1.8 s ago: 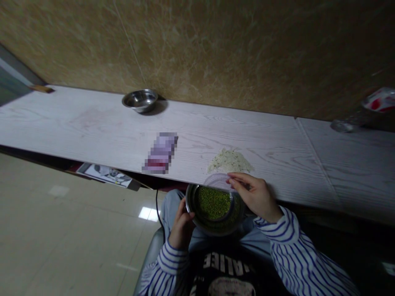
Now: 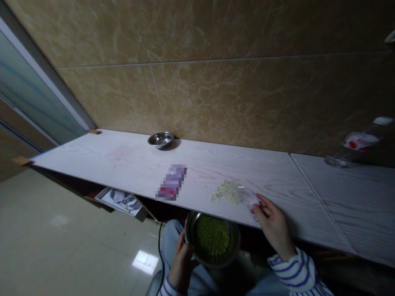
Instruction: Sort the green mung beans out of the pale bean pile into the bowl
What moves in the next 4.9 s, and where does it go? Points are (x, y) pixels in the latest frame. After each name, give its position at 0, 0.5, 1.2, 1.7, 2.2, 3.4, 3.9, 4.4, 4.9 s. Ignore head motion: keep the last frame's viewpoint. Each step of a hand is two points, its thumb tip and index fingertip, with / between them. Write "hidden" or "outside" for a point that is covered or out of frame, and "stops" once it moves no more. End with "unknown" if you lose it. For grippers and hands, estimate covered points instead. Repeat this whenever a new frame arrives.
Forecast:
steel bowl of green mung beans: (212, 238) (212, 240) (212, 243) (209, 243) (212, 245) (219, 247) stops
clear plastic protractor: (248, 198) (235, 193) (224, 199) (213, 197) (223, 194) (236, 190) (237, 199) (239, 205) (236, 203)
right hand: (252, 203)/(255, 197) (238, 198)/(239, 202) (227, 204)/(225, 206) (218, 201)/(216, 203) (230, 197)/(227, 200) (242, 194)/(240, 194) (245, 203)/(242, 204) (247, 208)/(244, 209) (244, 206)/(241, 207)

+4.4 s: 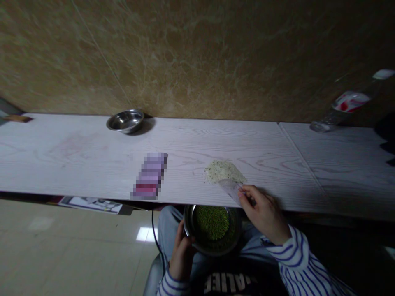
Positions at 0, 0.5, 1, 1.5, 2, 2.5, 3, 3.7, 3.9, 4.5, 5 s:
clear plastic protractor: (231, 189) (228, 187) (223, 190) (227, 190) (219, 194) (222, 194) (221, 192) (222, 191) (218, 193) (231, 184) (226, 184)
right hand: (241, 192)/(237, 192) (238, 190)/(234, 190) (233, 192)/(229, 193) (238, 195)/(234, 194) (231, 197)/(228, 197) (233, 198)/(231, 199) (230, 197)/(228, 197) (232, 196)/(229, 196) (230, 196)/(226, 196) (239, 188)/(237, 188) (233, 187)/(231, 187)

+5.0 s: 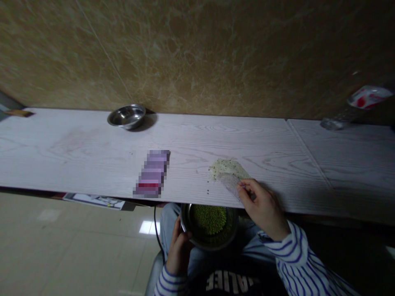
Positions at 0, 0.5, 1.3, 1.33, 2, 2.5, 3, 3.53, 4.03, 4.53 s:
clear plastic protractor: (231, 183) (227, 187) (230, 189) (231, 189) (224, 189) (223, 189) (226, 186) (220, 187) (230, 183) (229, 185)
right hand: (239, 187)/(236, 187) (237, 192)/(234, 192) (239, 194)/(238, 194) (240, 193)/(239, 194) (235, 193)/(233, 194) (233, 193)/(230, 193) (235, 189)/(233, 189) (230, 190)/(227, 190) (239, 187)/(237, 188) (239, 189)/(236, 190)

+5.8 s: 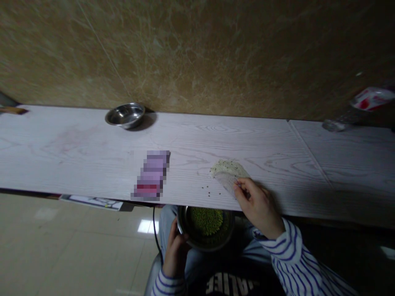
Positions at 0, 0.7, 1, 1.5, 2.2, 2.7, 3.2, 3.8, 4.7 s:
clear plastic protractor: (226, 182) (224, 188) (230, 186) (229, 186) (226, 186) (222, 184) (214, 182) (214, 186) (215, 187)
left hand: (185, 230)/(182, 214) (188, 231)/(183, 214) (187, 232)/(184, 214) (186, 232)/(183, 215) (186, 233)/(182, 215) (185, 234)/(180, 215) (179, 232)/(175, 213) (182, 232)/(179, 211) (179, 236)/(177, 214)
right hand: (237, 186)/(234, 186) (235, 192)/(231, 193) (240, 190)/(236, 189) (239, 189)/(236, 188) (237, 188)/(234, 188) (233, 185)/(229, 185) (223, 183)/(220, 183) (223, 189)/(220, 188) (222, 188)/(219, 187)

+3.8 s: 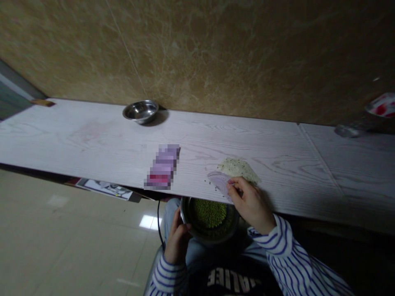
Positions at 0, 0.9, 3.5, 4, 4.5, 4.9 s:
steel bowl of green mung beans: (209, 219) (209, 221) hidden (219, 223) (221, 224) (222, 225)
clear plastic protractor: (220, 182) (222, 183) (229, 156) (222, 162) (222, 168) (222, 175)
pile of pale grains mixed with mung beans: (238, 169) (238, 169) (238, 174) (238, 176) (235, 177) (230, 177)
right hand: (230, 184)/(227, 184) (229, 184)/(225, 183) (233, 153)/(233, 154) (229, 157)/(225, 159) (229, 164)/(224, 166) (230, 170)/(224, 171)

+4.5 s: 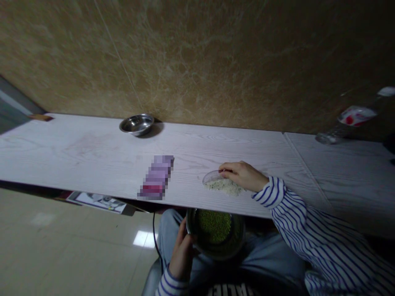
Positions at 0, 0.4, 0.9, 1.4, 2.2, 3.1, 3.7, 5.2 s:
clear plastic protractor: (214, 177) (214, 183) (231, 192) (236, 198) (235, 197) (237, 195) (236, 195) (234, 199)
right hand: (220, 173)/(216, 175) (221, 178)/(216, 179) (243, 193)/(237, 192) (248, 199)/(242, 198) (246, 199)/(242, 199) (248, 198)/(244, 196) (248, 198)/(243, 197) (246, 202)/(241, 201)

